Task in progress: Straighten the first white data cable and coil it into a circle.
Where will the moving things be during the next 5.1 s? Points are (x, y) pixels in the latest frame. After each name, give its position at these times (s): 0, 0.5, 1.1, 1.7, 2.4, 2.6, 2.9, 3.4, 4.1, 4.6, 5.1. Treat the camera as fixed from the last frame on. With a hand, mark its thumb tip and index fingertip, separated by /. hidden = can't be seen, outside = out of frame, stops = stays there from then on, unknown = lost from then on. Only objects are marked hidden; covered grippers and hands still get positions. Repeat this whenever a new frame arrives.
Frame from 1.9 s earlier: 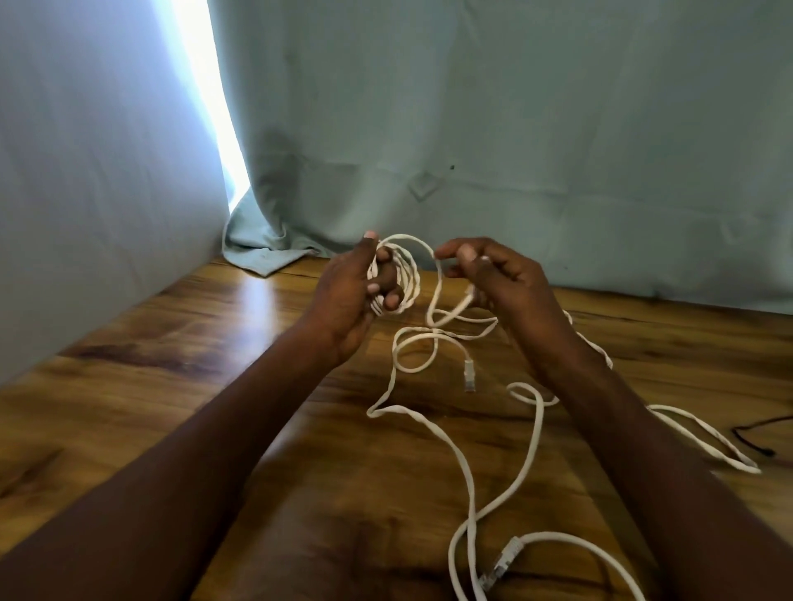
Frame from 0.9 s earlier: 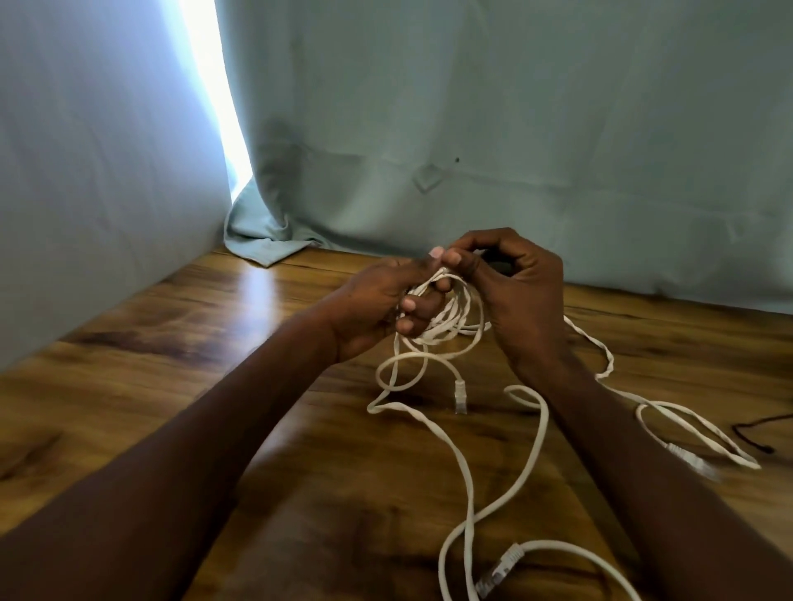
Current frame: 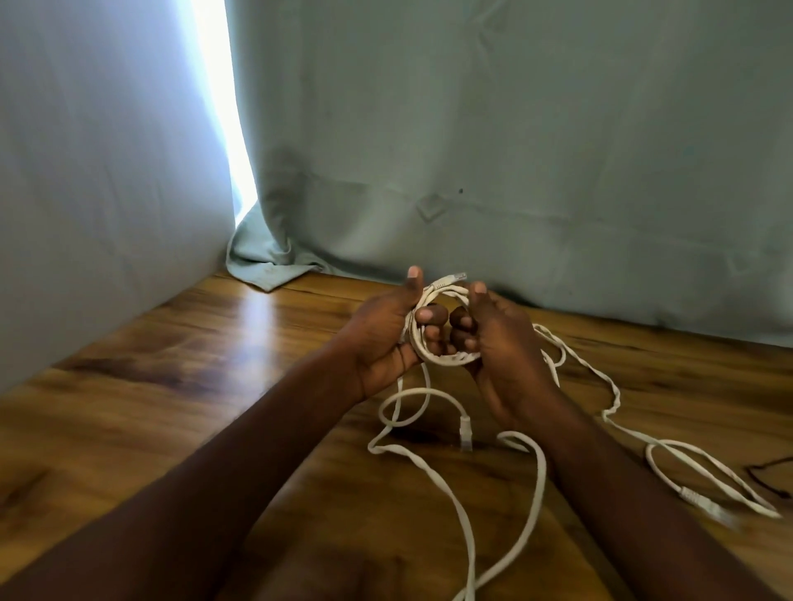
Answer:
white data cable: (444, 322) (463, 324) (464, 330) (434, 300) (432, 300) (433, 301) (433, 303) (473, 315) (471, 325) (498, 344) (756, 326)
white data cable: (374, 446) (374, 446) (374, 446) (374, 446) (374, 446) (374, 446) (374, 446) (364, 465) (439, 406) (451, 385) (451, 385)
white data cable: (515, 440) (515, 440) (515, 440) (515, 440) (515, 440) (515, 440) (515, 440) (540, 453) (564, 363) (528, 338) (528, 338)
left hand: (421, 271)/(461, 295) (461, 283)/(480, 296) (457, 287)/(494, 303) (412, 273)/(415, 292) (409, 277)/(408, 288) (411, 278)/(408, 292) (409, 281)/(419, 276) (441, 278)/(429, 275) (444, 287)/(433, 288) (468, 297)/(463, 300) (704, 281)/(703, 279)
right hand: (475, 284)/(448, 297) (494, 260)/(464, 290) (496, 273)/(477, 292) (458, 284)/(439, 269) (452, 300)/(436, 271) (451, 305)/(441, 273) (465, 295)/(471, 281) outside/(448, 488) (454, 360)/(477, 342) (571, 401)/(597, 389) (759, 425)/(745, 408)

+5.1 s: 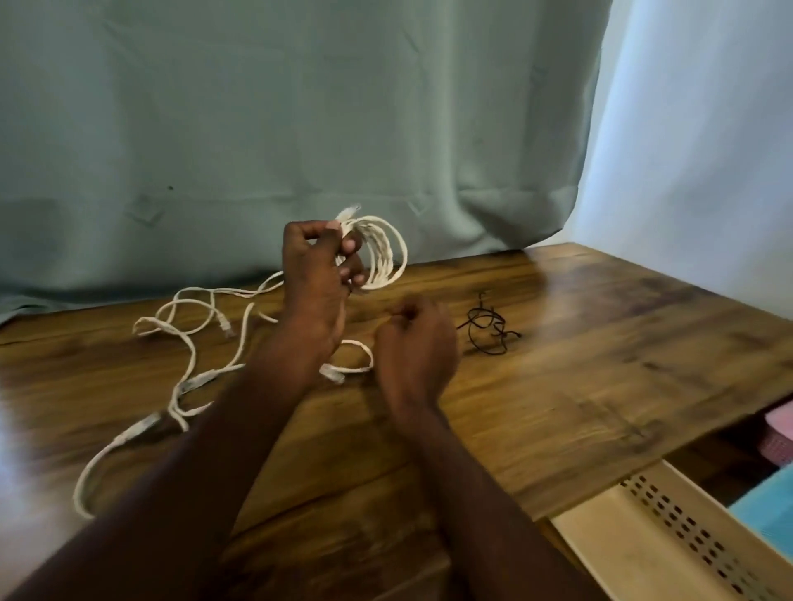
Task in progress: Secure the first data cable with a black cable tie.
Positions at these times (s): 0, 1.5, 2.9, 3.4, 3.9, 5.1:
white data cable: (373, 252) (376, 299) (193, 283) (193, 294) (189, 307) (175, 313)
black cable tie: (483, 322) (436, 271) (191, 289) (204, 298) (181, 309) (150, 294)
left hand: (336, 229)/(330, 228) (347, 269)/(347, 269) (162, 268)/(160, 269) (151, 263)/(174, 277) (167, 286)/(187, 301) (122, 263)/(133, 276)
right hand: (399, 316)/(395, 308) (442, 312)/(447, 286) (204, 296)/(198, 301) (206, 299)/(185, 296) (192, 320)/(167, 304) (194, 315)/(194, 312)

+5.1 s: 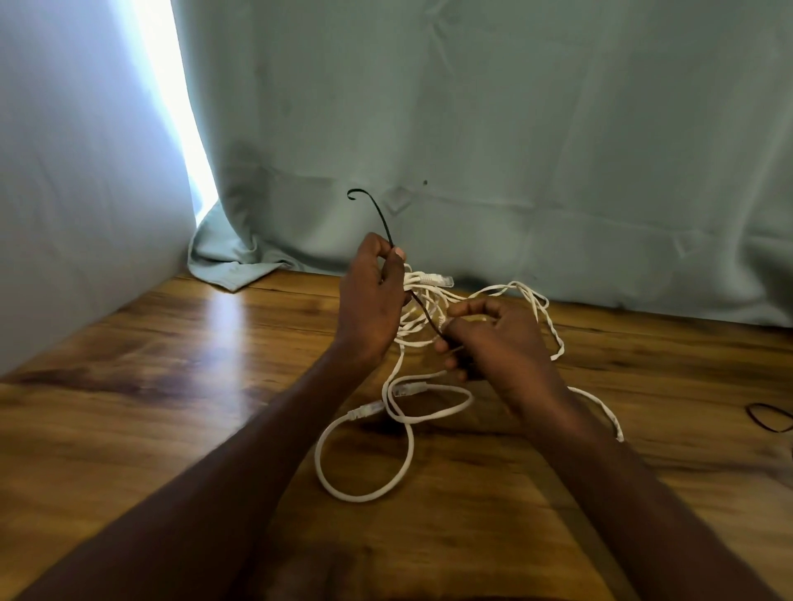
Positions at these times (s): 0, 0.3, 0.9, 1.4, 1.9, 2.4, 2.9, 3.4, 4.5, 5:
white data cable: (421, 307) (420, 314) (431, 328) (425, 330) (428, 342) (439, 368) (442, 368) (439, 367) (448, 368) (447, 318)
black cable tie: (408, 283) (409, 276) (451, 308) (447, 312) (450, 354) (455, 372) (459, 375) (459, 376) (484, 314) (454, 313)
left hand: (395, 248)/(396, 262) (402, 253)/(410, 261) (429, 268)/(435, 280) (401, 271)/(421, 281) (430, 278)/(439, 287) (464, 302)/(473, 301) (468, 305)/(471, 316) (466, 304)/(467, 317) (471, 301)/(471, 307) (426, 268)/(441, 281)
right hand: (446, 316)/(445, 313) (443, 293)/(432, 296) (529, 258)/(521, 255) (502, 268)/(489, 270) (494, 272)/(479, 266) (492, 287)/(491, 282) (494, 286)/(488, 282) (489, 290)/(482, 285) (522, 273)/(526, 269) (493, 294)/(488, 295)

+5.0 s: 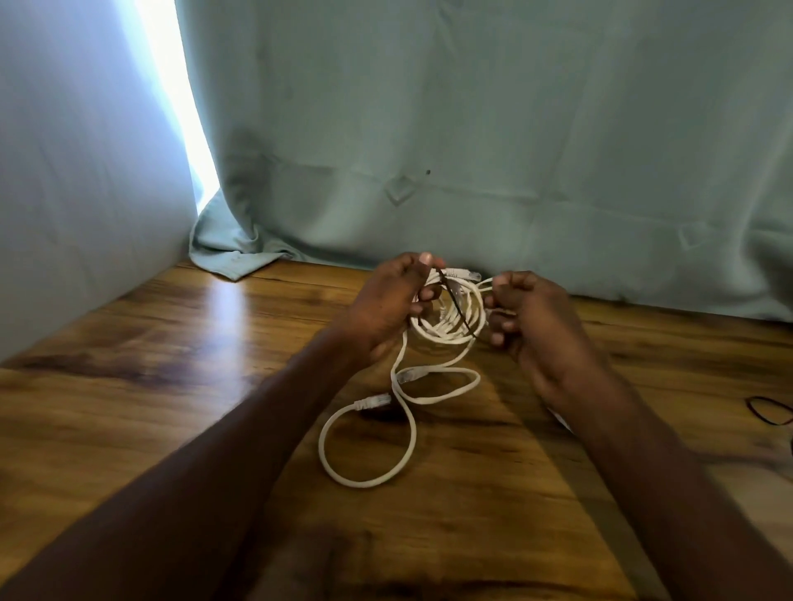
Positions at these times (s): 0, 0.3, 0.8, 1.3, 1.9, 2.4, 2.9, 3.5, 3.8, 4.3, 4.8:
white data cable: (449, 309) (452, 311) (459, 306) (455, 296) (464, 298) (455, 281) (456, 283) (438, 295) (444, 294) (450, 288) (441, 288)
black cable tie: (456, 304) (458, 287) (475, 291) (472, 289) (478, 286) (463, 267) (452, 282) (442, 281) (445, 280) (454, 274) (441, 265)
left hand: (428, 257)/(443, 271) (441, 263)/(447, 271) (443, 260)/(451, 269) (444, 256)/(442, 265) (458, 261)/(464, 264) (456, 258)/(449, 251) (444, 256)/(446, 252) (442, 272)/(432, 257) (433, 251)/(434, 257) (441, 240)/(450, 253) (445, 275)/(441, 248)
right hand: (495, 285)/(490, 285) (474, 288)/(482, 280) (489, 275)/(484, 272) (497, 269)/(484, 272) (505, 267)/(494, 269) (475, 273)/(500, 249) (461, 290)/(454, 291) (456, 295)/(450, 297) (465, 292)/(456, 294) (471, 302)/(462, 305) (461, 296)/(454, 301)

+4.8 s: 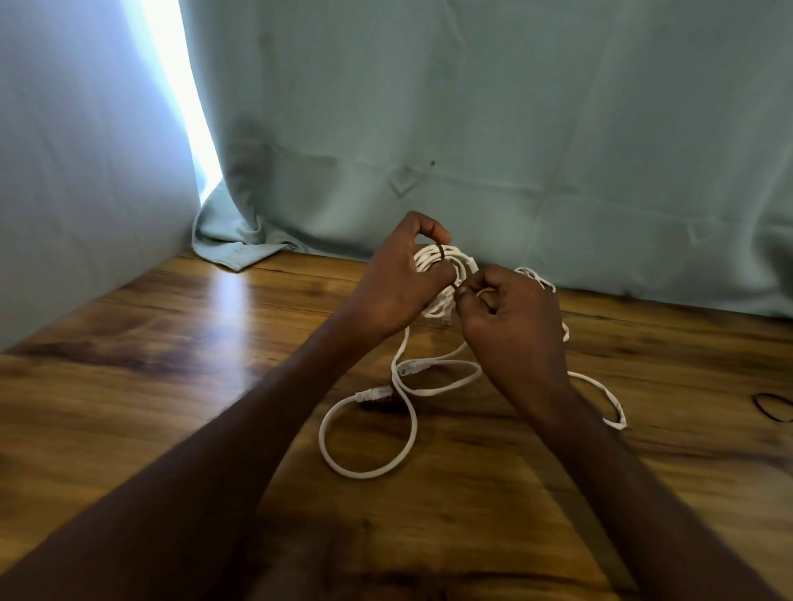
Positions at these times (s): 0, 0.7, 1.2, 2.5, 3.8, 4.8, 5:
white data cable: (444, 280) (443, 285) (442, 305) (501, 327) (454, 295) (493, 335) (534, 350)
black cable tie: (444, 257) (445, 266) (450, 280) (522, 281) (445, 287) (508, 297) (547, 309)
left hand: (448, 267)/(445, 240) (441, 260)/(443, 246) (442, 281)/(449, 269) (513, 301)/(515, 262) (450, 259)/(451, 261) (496, 316)/(516, 278) (538, 322)/(552, 297)
right hand: (464, 288)/(456, 293) (466, 285)/(460, 291) (477, 290)/(466, 297) (543, 242)/(525, 267) (444, 305)/(450, 283) (520, 259)/(519, 282) (534, 270)/(533, 284)

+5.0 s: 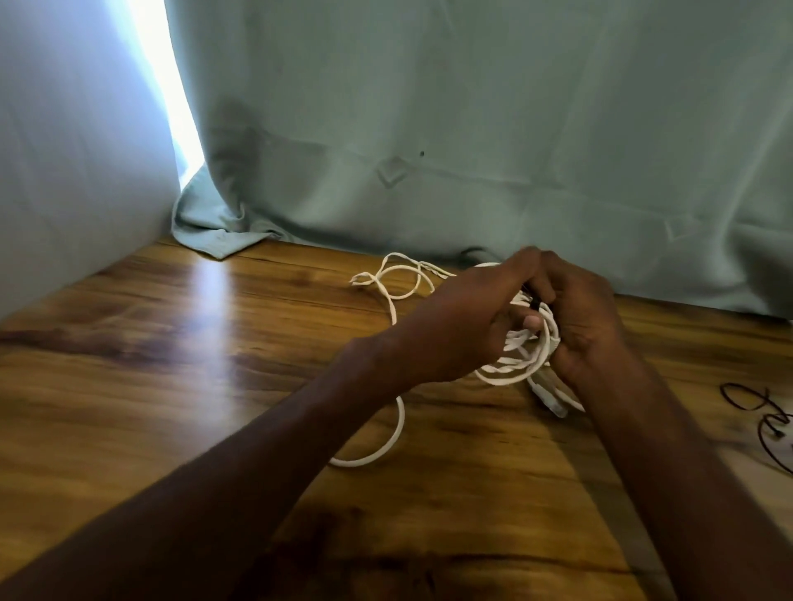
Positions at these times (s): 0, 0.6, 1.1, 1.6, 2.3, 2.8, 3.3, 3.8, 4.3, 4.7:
white data cable: (520, 341) (490, 339) (481, 337) (505, 340) (436, 309) (428, 308) (458, 314) stops
black cable tie: (534, 301) (515, 274) (498, 297) (511, 300) (452, 273) (433, 275) (463, 278) (454, 279) (459, 277) (462, 278)
left hand: (525, 313)/(539, 289) (501, 306)/(504, 268) (490, 315)/(499, 279) (505, 310)/(520, 281) (445, 266)/(451, 274) (429, 282)/(438, 278) (453, 294)/(452, 277) (454, 300)/(451, 275) (457, 301)/(450, 278) (461, 304)/(454, 279)
right hand: (521, 263)/(521, 276) (502, 266)/(472, 269) (490, 278)/(480, 281) (487, 287)/(484, 287) (460, 287)/(459, 268) (438, 287)/(439, 277) (482, 265)/(484, 253) (484, 268)/(491, 257) (485, 278)/(480, 276) (480, 278)/(477, 276)

